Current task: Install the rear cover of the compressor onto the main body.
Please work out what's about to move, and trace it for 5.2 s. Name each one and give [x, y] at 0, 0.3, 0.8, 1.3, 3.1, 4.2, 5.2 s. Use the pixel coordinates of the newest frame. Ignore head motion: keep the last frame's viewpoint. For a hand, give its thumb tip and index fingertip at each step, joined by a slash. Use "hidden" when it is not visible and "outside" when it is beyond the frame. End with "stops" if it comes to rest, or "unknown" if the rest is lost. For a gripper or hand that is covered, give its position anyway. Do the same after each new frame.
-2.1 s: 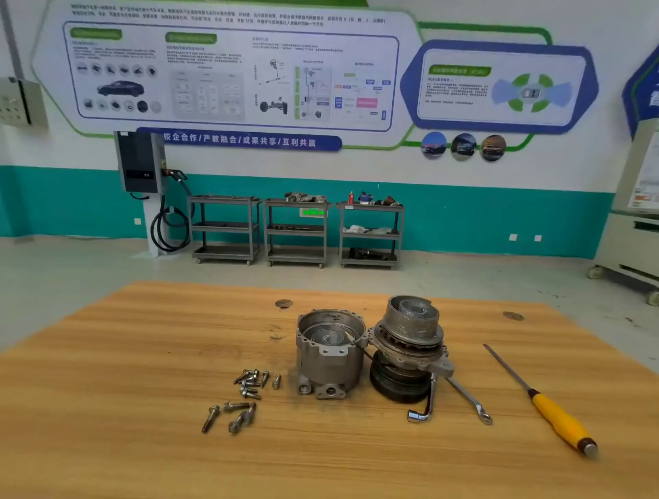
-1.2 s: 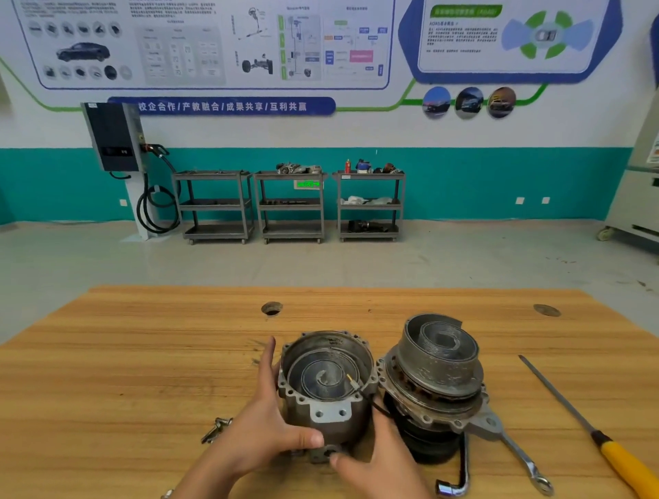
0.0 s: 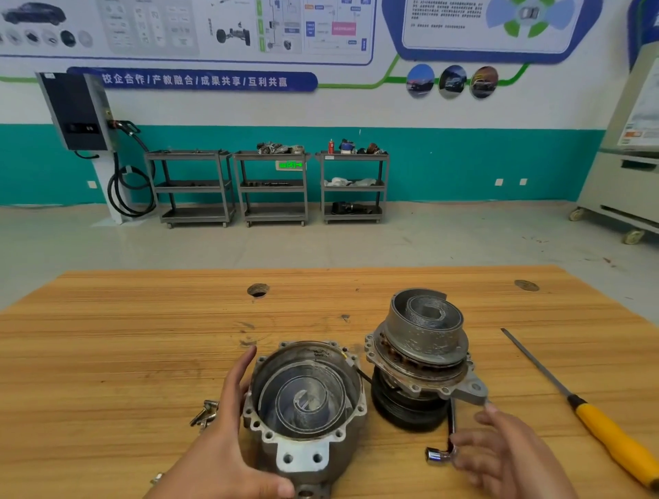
gray metal compressor rear cover: [306, 416] [315, 414] [328, 413] [328, 413] [306, 402] [399, 309] [491, 205]
compressor main body with black pulley: [419, 358] [422, 356] [422, 357] [416, 352] [456, 369] stops
right hand: [468, 404]/[463, 425] [473, 372]/[466, 369] [468, 374]/[466, 411] [468, 354]/[464, 379] outside/[351, 332] [450, 464]/[459, 280] [615, 133]/[511, 172]

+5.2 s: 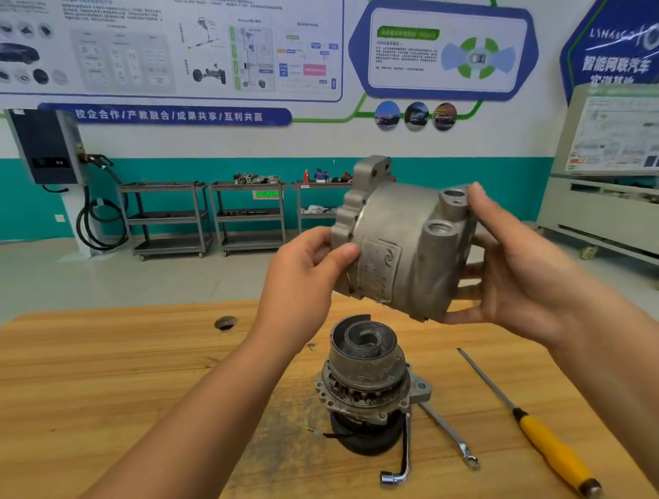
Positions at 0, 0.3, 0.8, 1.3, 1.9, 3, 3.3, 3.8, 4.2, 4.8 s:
gray metal compressor rear cover: [404, 245] [395, 238] [381, 248] [378, 292] [371, 323] [371, 348] stops
left hand: [350, 243]/[365, 241] [330, 255]/[348, 249] [338, 264]/[347, 262] [349, 311]/[349, 349] [354, 358]/[319, 380] [364, 373]/[354, 313] [363, 377]/[353, 318] [364, 382]/[351, 321] [371, 382]/[352, 318] [378, 385]/[351, 313]
right hand: [474, 193]/[424, 215] [402, 305]/[474, 169] [380, 259]/[430, 179] [368, 287]/[395, 215] [359, 335]/[367, 242] [361, 363]/[375, 271] [360, 368]/[376, 277] [366, 371]/[371, 275] [371, 367]/[371, 275] [395, 336]/[391, 262]

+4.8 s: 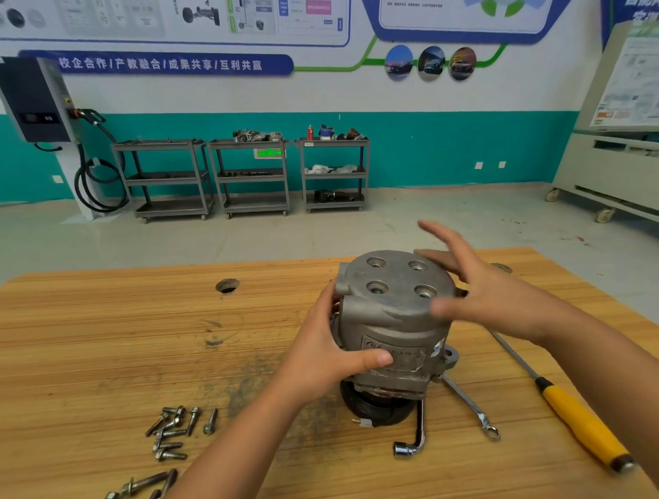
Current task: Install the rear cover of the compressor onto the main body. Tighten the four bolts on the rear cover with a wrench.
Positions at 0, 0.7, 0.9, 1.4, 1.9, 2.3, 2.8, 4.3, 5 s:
gray metal compressor rear cover: [391, 321] [397, 320] [385, 321] [336, 347] [307, 380] [304, 392] [311, 383] [321, 381] [322, 397]
compressor main body with black pulley: [380, 405] [386, 403] [383, 404] [343, 435] [310, 464] [308, 469] [312, 461] [314, 459] [312, 470]
silver offset ring wrench: [468, 401] [468, 401] [468, 401] [468, 401] [468, 401] [468, 401] [468, 401] [468, 401] [440, 381]
long steel flange bolt: [169, 481] [169, 481] [169, 481] [169, 481] [169, 481] [167, 487] [165, 494] [342, 350] [341, 356]
left hand: [398, 358]/[366, 277] [308, 292]/[341, 301] [325, 311]/[342, 310] [280, 328]/[304, 330] [243, 358]/[271, 357] [236, 377]/[255, 374] [188, 484]/[180, 465] [351, 313]/[369, 305] [355, 323]/[363, 318]
right hand: [423, 305]/[416, 216] [442, 319]/[414, 322] [426, 323]/[408, 315] [398, 341]/[375, 334] [369, 351]/[349, 349] [369, 351]/[346, 354] [372, 348]/[353, 352] [370, 356]/[349, 350] [434, 355]/[426, 355]

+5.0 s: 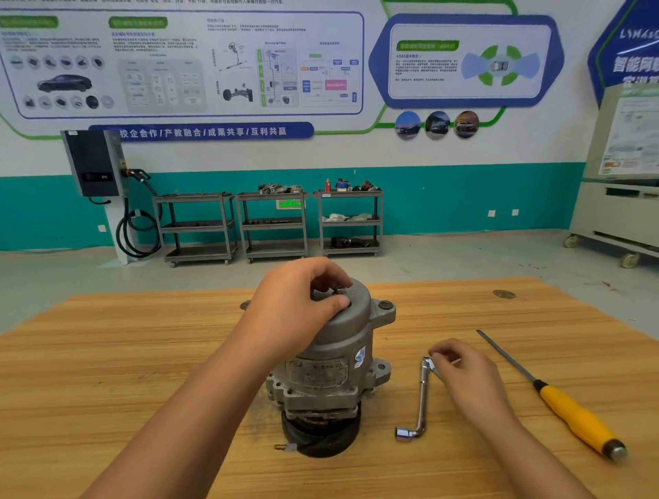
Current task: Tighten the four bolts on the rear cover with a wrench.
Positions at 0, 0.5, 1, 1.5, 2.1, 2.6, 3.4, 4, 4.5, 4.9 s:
gray metal compressor rear cover: [329, 347] [329, 347] [310, 340] [316, 338] [321, 338] stops
silver offset ring wrench: [437, 371] [447, 363] [439, 280] [413, 275] [421, 279] [395, 327] [421, 264] [418, 274] [422, 281] [414, 310]
left hand: [354, 293]/[358, 283] [353, 295]/[349, 234] [266, 311]/[265, 287] [303, 353]/[259, 285] [294, 360]/[276, 313] [309, 379]/[277, 313] [306, 382]/[272, 315] [301, 381]/[275, 316] [301, 383]/[282, 323] [304, 377]/[279, 320]
right hand: [431, 350]/[423, 349] [446, 369]/[447, 376] [426, 276]/[415, 282] [374, 269]/[370, 277] [371, 269]/[374, 279] [348, 283]/[352, 301] [372, 265]/[367, 261] [375, 278]/[365, 274] [373, 280]/[366, 279] [358, 287]/[351, 286]

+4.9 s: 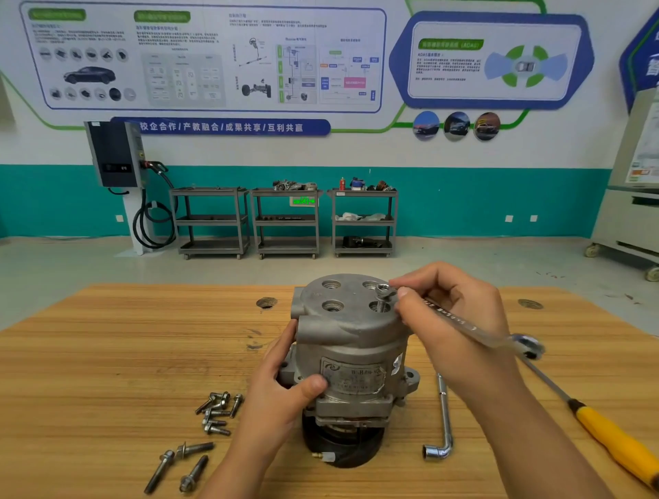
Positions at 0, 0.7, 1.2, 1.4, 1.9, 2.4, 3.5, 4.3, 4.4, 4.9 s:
silver offset ring wrench: [453, 320] [458, 280] [467, 304] [438, 321] [457, 287] [457, 328] [466, 308] [464, 282] [459, 281] [464, 314]
right hand: [394, 293]/[389, 291] [410, 283]/[419, 280] [398, 296]/[410, 299] [385, 299]/[390, 308] [413, 269]/[412, 284] [405, 276]/[393, 303] [430, 270]/[406, 293] [433, 251]/[419, 280] [428, 252]/[417, 281] [421, 266]/[396, 294]

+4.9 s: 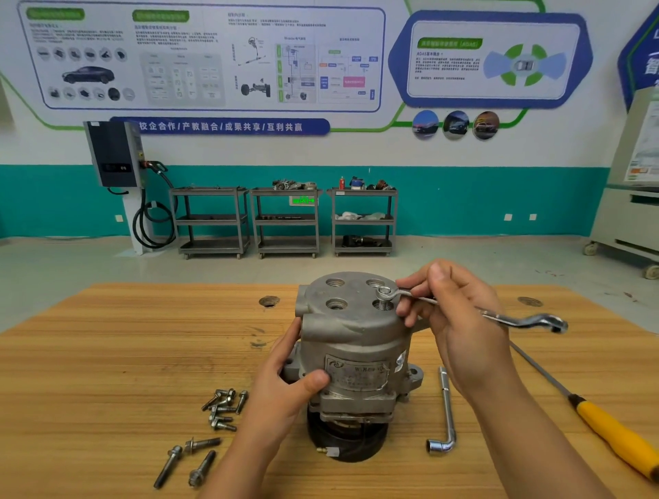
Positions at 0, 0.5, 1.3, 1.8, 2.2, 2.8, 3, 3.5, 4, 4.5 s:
silver offset ring wrench: [468, 310] [477, 318] [465, 319] [480, 303] [462, 275] [456, 277] [452, 280] [462, 290] [380, 331] [466, 238]
right hand: [425, 263]/[401, 290] [420, 254]/[406, 280] [419, 274]/[402, 302] [416, 247]/[405, 272] [428, 254]/[428, 274] [417, 259]/[420, 281] [417, 255]/[417, 281] [436, 259]/[419, 286] [345, 314]/[364, 298] [446, 227]/[426, 233]

